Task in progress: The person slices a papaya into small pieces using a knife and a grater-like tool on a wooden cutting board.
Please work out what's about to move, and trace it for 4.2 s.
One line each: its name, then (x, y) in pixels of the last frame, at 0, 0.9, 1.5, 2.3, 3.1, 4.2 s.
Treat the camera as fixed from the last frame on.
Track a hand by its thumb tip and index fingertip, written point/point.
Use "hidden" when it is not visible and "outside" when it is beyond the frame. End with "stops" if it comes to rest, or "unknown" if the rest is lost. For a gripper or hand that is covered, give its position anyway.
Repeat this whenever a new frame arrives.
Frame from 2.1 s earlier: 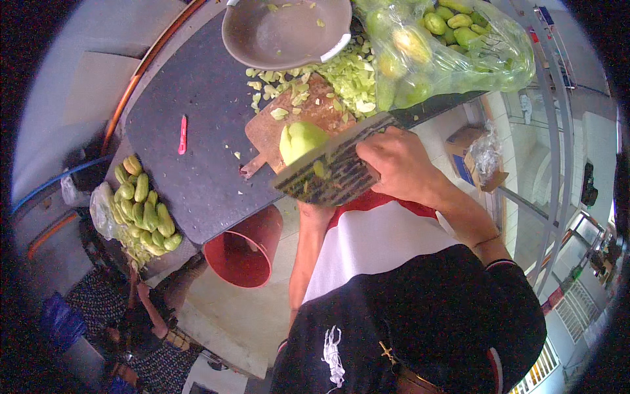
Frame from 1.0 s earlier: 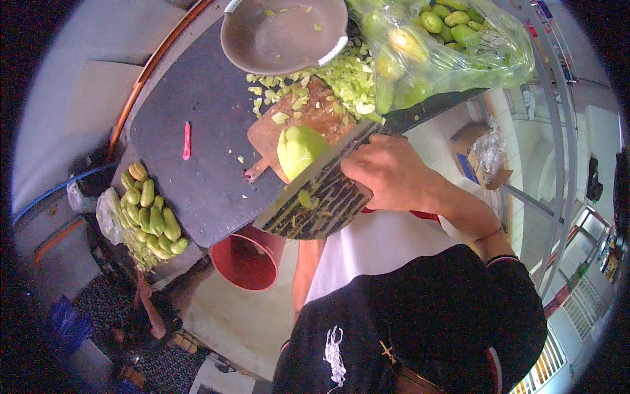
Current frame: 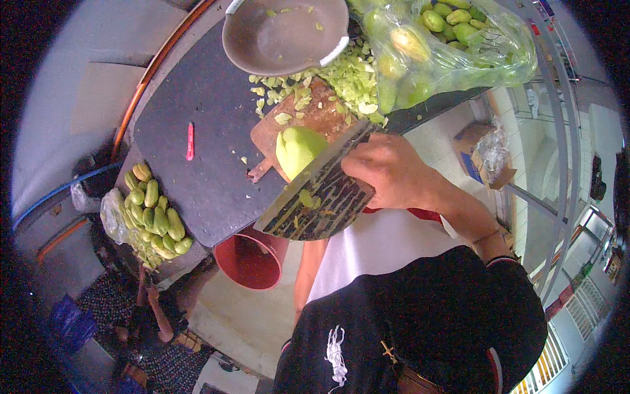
peeled green papaya: (299, 152) (300, 150) (308, 150) (314, 166) (316, 171) (305, 149)
large dark cleaver: (317, 189) (327, 171) (338, 163) (334, 161) (334, 152) (322, 170)
left hand: (313, 181)/(315, 152) (322, 181)/(311, 155) (327, 181)/(320, 153) (334, 190)/(306, 155) (335, 190)/(311, 151) (318, 193)/(314, 162)
right hand: (358, 189)/(356, 172) (358, 170)/(357, 153) (370, 163)/(369, 149) (362, 165)/(363, 154) (363, 154)/(362, 142) (362, 173)/(360, 160)

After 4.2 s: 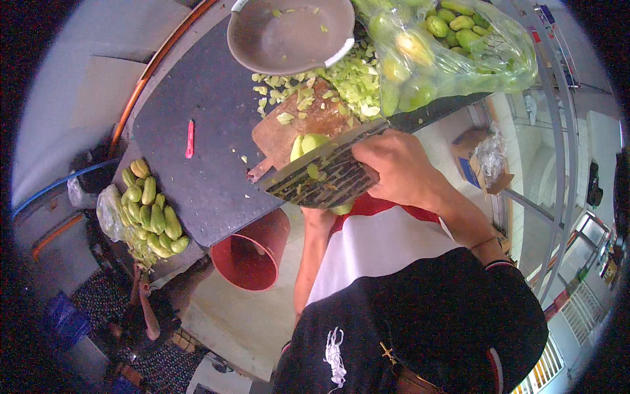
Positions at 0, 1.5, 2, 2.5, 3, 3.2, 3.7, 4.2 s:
peeled green papaya: (309, 149) (313, 157) (314, 164) (309, 148) (305, 149) (305, 148) (322, 162) (314, 145)
large dark cleaver: (327, 169) (338, 178) (360, 147) (331, 171) (329, 171) (329, 170) (348, 126) (334, 160)
left hand: (321, 193)/(317, 162) (302, 195)/(316, 160) (278, 163)/(311, 134) (286, 168)/(317, 147) (288, 174)/(319, 152) (291, 174)/(321, 152) (292, 168)/(321, 142) (327, 172)/(319, 153)
right hand: (367, 174)/(365, 161) (379, 177)/(383, 164) (378, 159)/(385, 153) (363, 178)/(363, 165) (362, 179)/(361, 167) (362, 177)/(362, 165) (378, 136)/(379, 127) (368, 169)/(367, 155)

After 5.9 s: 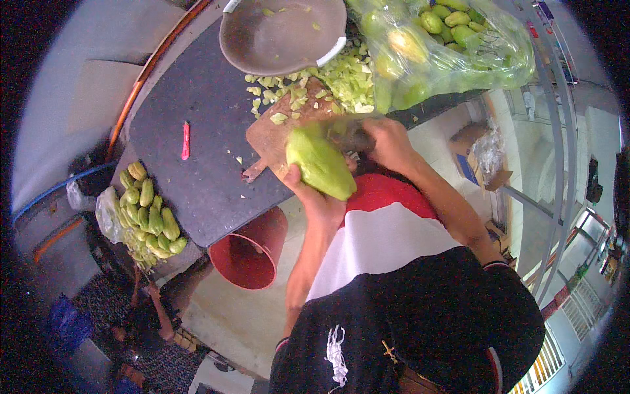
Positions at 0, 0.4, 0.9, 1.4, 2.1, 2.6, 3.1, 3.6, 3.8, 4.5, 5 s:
peeled green papaya: (320, 163) (319, 161) (321, 167) (327, 172) (306, 144) (298, 143) (299, 141) (320, 176) (319, 164) (302, 148) (301, 148)
large dark cleaver: (343, 134) (338, 158) (332, 156) (335, 150) (332, 164) (325, 168) (322, 166) (345, 147) (332, 152) (321, 178) (320, 178)
left hand: (291, 169)/(319, 142) (290, 173)/(319, 147) (295, 169)/(318, 146) (304, 173)/(326, 147) (275, 160)/(309, 133) (269, 161)/(295, 136) (271, 164)/(302, 141) (277, 170)/(305, 140) (277, 164)/(306, 132) (306, 176)/(325, 156) (313, 180)/(326, 162)
right hand: (365, 141)/(369, 130) (367, 168)/(366, 152) (361, 163)/(361, 148) (364, 158)/(365, 141) (365, 164)/(365, 150) (360, 173)/(357, 158) (354, 171)/(358, 156) (377, 154)/(375, 136) (368, 159)/(372, 146) (359, 177)/(357, 163) (356, 175)/(356, 164)

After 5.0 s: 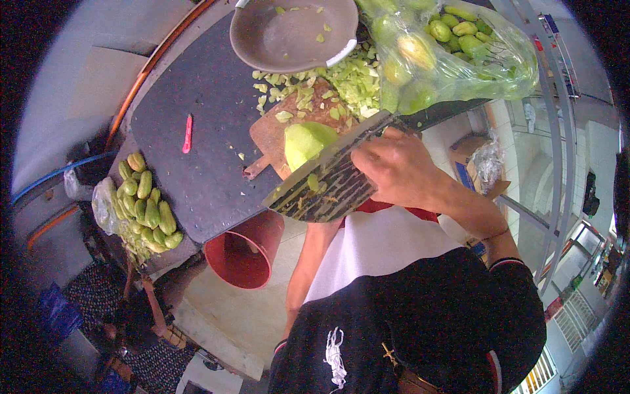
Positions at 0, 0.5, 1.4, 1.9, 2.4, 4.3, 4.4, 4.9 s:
peeled green papaya: (308, 146) (315, 143) (310, 148) (313, 160) (303, 144) (331, 173) (330, 168) (318, 163)
large dark cleaver: (328, 175) (340, 165) (334, 176) (357, 159) (334, 161) (357, 118) (365, 118) (348, 163)
left hand: (319, 179)/(332, 162) (336, 181)/(330, 154) (329, 186)/(326, 164) (301, 183)/(306, 153) (305, 174)/(299, 149) (324, 190)/(332, 146) (323, 190)/(335, 149) (311, 202)/(316, 156)
right hand: (364, 175)/(365, 164) (371, 167)/(375, 153) (369, 178)/(375, 162) (377, 168)/(384, 151) (357, 165)/(367, 153) (388, 138)/(386, 128) (393, 142)/(393, 132) (389, 167)/(393, 154)

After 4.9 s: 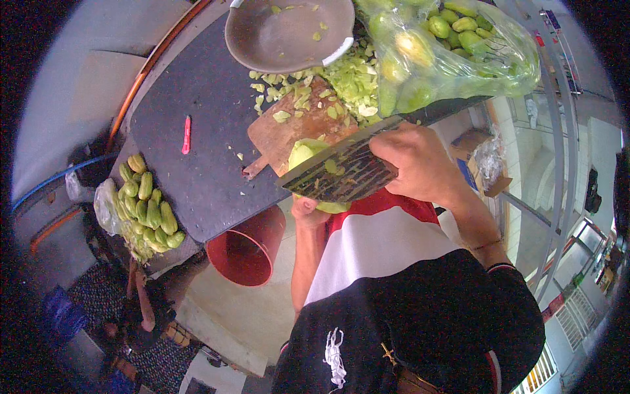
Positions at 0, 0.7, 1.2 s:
peeled green papaya: (314, 165) (314, 159) (326, 180)
large dark cleaver: (343, 165) (331, 181) (352, 131)
left hand: (307, 204)/(312, 157) (322, 206)/(312, 166) (338, 207)/(315, 161)
right hand: (384, 170)/(388, 156) (379, 176)/(381, 162) (397, 142)/(397, 127)

